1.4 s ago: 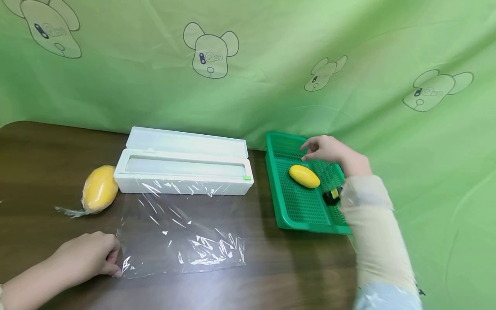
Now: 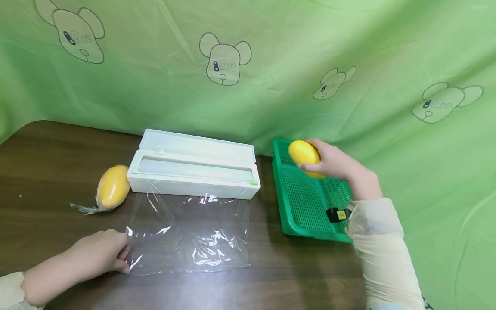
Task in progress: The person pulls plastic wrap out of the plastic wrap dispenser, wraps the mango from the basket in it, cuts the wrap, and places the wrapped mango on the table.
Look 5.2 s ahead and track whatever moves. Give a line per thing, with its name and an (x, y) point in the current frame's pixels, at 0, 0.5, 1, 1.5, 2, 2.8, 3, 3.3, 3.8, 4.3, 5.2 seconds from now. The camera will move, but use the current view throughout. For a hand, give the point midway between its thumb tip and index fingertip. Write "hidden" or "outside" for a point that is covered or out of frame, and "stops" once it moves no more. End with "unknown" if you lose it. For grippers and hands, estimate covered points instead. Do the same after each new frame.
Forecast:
yellow mango: (306, 158) (219, 192) (182, 221) (182, 224) (181, 225) (186, 223) (188, 223) (189, 221) (189, 222) (190, 220) (189, 214)
clear plastic wrap sheet: (190, 232) (190, 233) (184, 238) (180, 239) (185, 225) (192, 223) (195, 224) (199, 223) (198, 216) (192, 212) (189, 211)
left hand: (127, 267) (127, 268) (127, 269) (125, 266) (145, 243) (185, 213) (186, 216) (185, 218) (186, 219) (192, 225) (188, 214)
right hand: (306, 156) (221, 195) (185, 224) (186, 228) (186, 230) (197, 228) (211, 240) (237, 269) (235, 224) (216, 197) (197, 214)

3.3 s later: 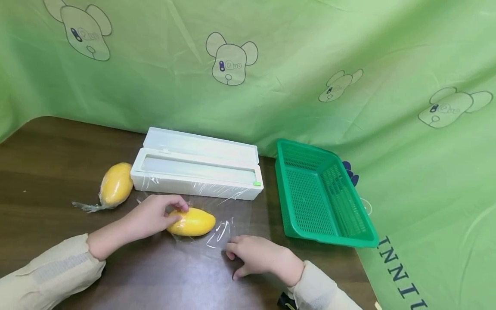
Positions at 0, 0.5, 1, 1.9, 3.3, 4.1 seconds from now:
yellow mango: (191, 221) (191, 221) (193, 220) (191, 214) (194, 201) (198, 198)
clear plastic wrap sheet: (201, 223) (201, 216) (195, 212) (192, 210) (195, 198) (198, 196)
left hand: (187, 217) (188, 219) (194, 225) (191, 214) (192, 199) (190, 195)
right hand: (238, 271) (238, 225) (219, 197) (199, 214) (204, 203) (210, 202)

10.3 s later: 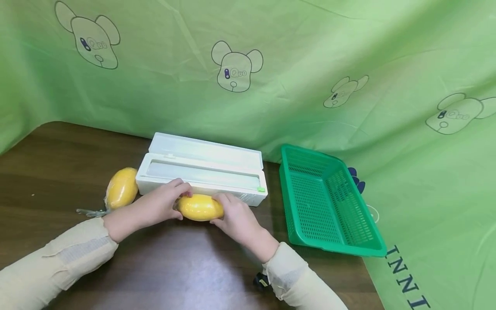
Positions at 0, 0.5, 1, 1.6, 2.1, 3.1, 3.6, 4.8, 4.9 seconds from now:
yellow mango: (201, 208) (203, 206) (203, 207) (203, 208) (204, 210) (201, 195) (204, 192) (203, 199) (203, 199)
clear plastic wrap sheet: (201, 205) (203, 203) (203, 204) (203, 205) (204, 207) (202, 194) (204, 190) (203, 196) (203, 197)
left hand: (191, 210) (189, 210) (190, 211) (191, 212) (193, 212) (199, 194) (196, 194) (193, 204) (194, 205)
right hand: (216, 211) (217, 211) (218, 212) (218, 212) (219, 211) (216, 199) (217, 197) (218, 206) (218, 207)

